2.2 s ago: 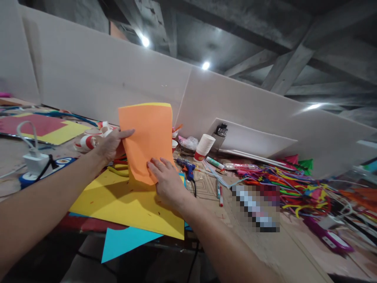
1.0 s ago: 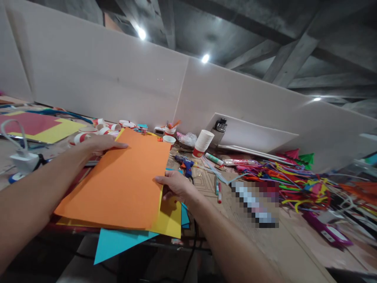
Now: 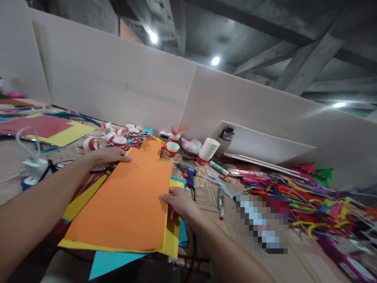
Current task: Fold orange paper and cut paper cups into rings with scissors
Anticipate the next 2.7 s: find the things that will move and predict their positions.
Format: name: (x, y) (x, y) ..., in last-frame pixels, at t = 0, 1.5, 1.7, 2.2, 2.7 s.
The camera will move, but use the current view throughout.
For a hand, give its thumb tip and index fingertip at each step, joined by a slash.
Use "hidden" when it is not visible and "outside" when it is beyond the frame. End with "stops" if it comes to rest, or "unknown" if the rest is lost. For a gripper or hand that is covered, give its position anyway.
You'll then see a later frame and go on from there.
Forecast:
orange paper with yellow sheet backing: (127, 200) (135, 194) (137, 193) (140, 186) (135, 188)
left hand: (132, 164)/(125, 165) (133, 163)/(130, 164) (136, 162)/(131, 162) (140, 156)/(142, 153) (140, 156)/(142, 152)
right hand: (161, 198)/(159, 200) (168, 187)/(169, 196) (169, 184)/(168, 192) (170, 182)/(168, 188) (166, 184)/(166, 188)

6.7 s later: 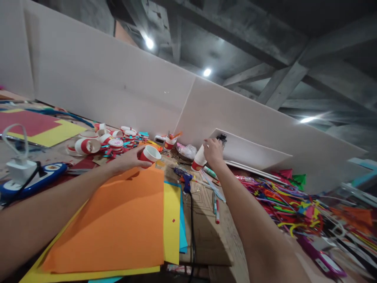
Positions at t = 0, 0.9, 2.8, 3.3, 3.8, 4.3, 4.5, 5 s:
short red and white paper cup: (150, 156) (165, 148) (174, 155) stops
full-size red and white paper cup: hidden hidden (205, 147) (185, 141) (156, 156) (158, 170) (158, 171) (155, 162)
left hand: (152, 164)/(154, 152) (154, 162)/(152, 147) (151, 159)/(150, 161) (153, 154)/(155, 155) (155, 160)/(160, 154) (158, 173)/(163, 163) (157, 167)/(161, 168) (156, 167)/(157, 157)
right hand: (205, 144)/(203, 141) (167, 156)/(166, 157) (211, 145)/(209, 145) (196, 142)/(191, 142) (172, 164)/(174, 156) (158, 176)/(168, 161) (157, 178)/(168, 161) (178, 167)/(177, 167)

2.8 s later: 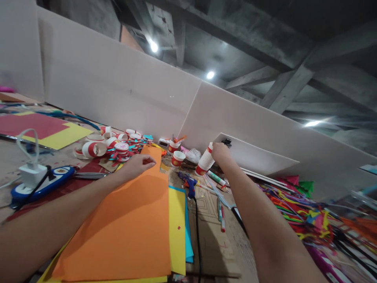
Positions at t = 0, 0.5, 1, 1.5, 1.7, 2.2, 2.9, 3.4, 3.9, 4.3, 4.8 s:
full-size red and white paper cup: (209, 152) (190, 146) (161, 161) (164, 175) (164, 177) (161, 167) (161, 174) (155, 159) (155, 161) (156, 158) (162, 168)
left hand: (156, 163)/(155, 166) (159, 159)/(160, 160) (161, 166)/(166, 159) (164, 179)/(168, 168) (163, 172)/(166, 173) (162, 173)/(162, 162) (164, 174)/(165, 166) (156, 157)/(156, 155) (157, 160)/(156, 155) (153, 154)/(155, 155) (163, 172)/(162, 159)
right hand: (215, 150)/(213, 150) (201, 148)/(196, 147) (178, 170)/(179, 162) (164, 182)/(173, 166) (162, 184)/(173, 166) (183, 173)/(182, 173) (169, 181)/(167, 176) (148, 203)/(147, 200) (144, 211)/(142, 204) (152, 201)/(148, 198) (174, 177)/(174, 175)

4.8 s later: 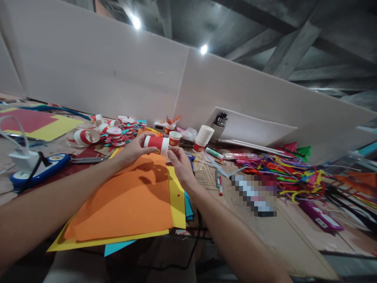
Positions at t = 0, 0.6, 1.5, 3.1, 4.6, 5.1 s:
full-size red and white paper cup: (157, 145) (159, 151) (144, 131) (115, 110) (64, 96) (143, 132)
scissors with red and yellow handles: (97, 160) (97, 160) (97, 160) hidden (131, 103) (154, 147)
left hand: (158, 148)/(156, 136) (158, 148)/(159, 147) (144, 131)/(144, 130) (120, 112)/(118, 112) (30, 81)/(94, 86) (140, 132)/(153, 130)
right hand: (169, 151)/(170, 150) (165, 157)/(164, 159) (224, 140)/(222, 138) (135, 183)/(136, 175) (138, 96)/(134, 93) (154, 128)/(153, 131)

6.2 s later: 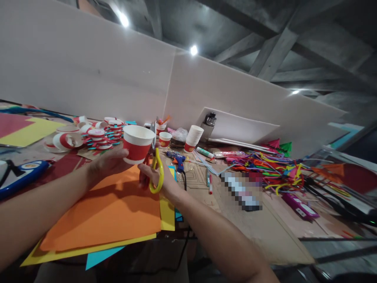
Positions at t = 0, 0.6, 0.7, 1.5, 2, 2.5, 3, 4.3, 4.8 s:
full-size red and white paper cup: (137, 145) (139, 139) (142, 140) (143, 140) (131, 128) (130, 125) (132, 127) stops
scissors with red and yellow handles: (154, 157) (166, 152) (171, 151) (169, 151) (162, 155) (157, 157) stops
left hand: (130, 149)/(148, 140) (138, 141)/(143, 137) (141, 145)/(144, 137) (142, 142)/(143, 133) (127, 128)/(126, 123) (130, 130)/(124, 122) (130, 131)/(127, 120) (135, 135)/(131, 122) (136, 136)/(132, 122)
right hand: (136, 165)/(141, 160) (155, 153)/(159, 146) (158, 150)/(164, 145) (158, 148)/(163, 146) (152, 156)/(154, 152) (150, 160)/(155, 165) (149, 163)/(156, 169) (148, 163)/(155, 170) unknown

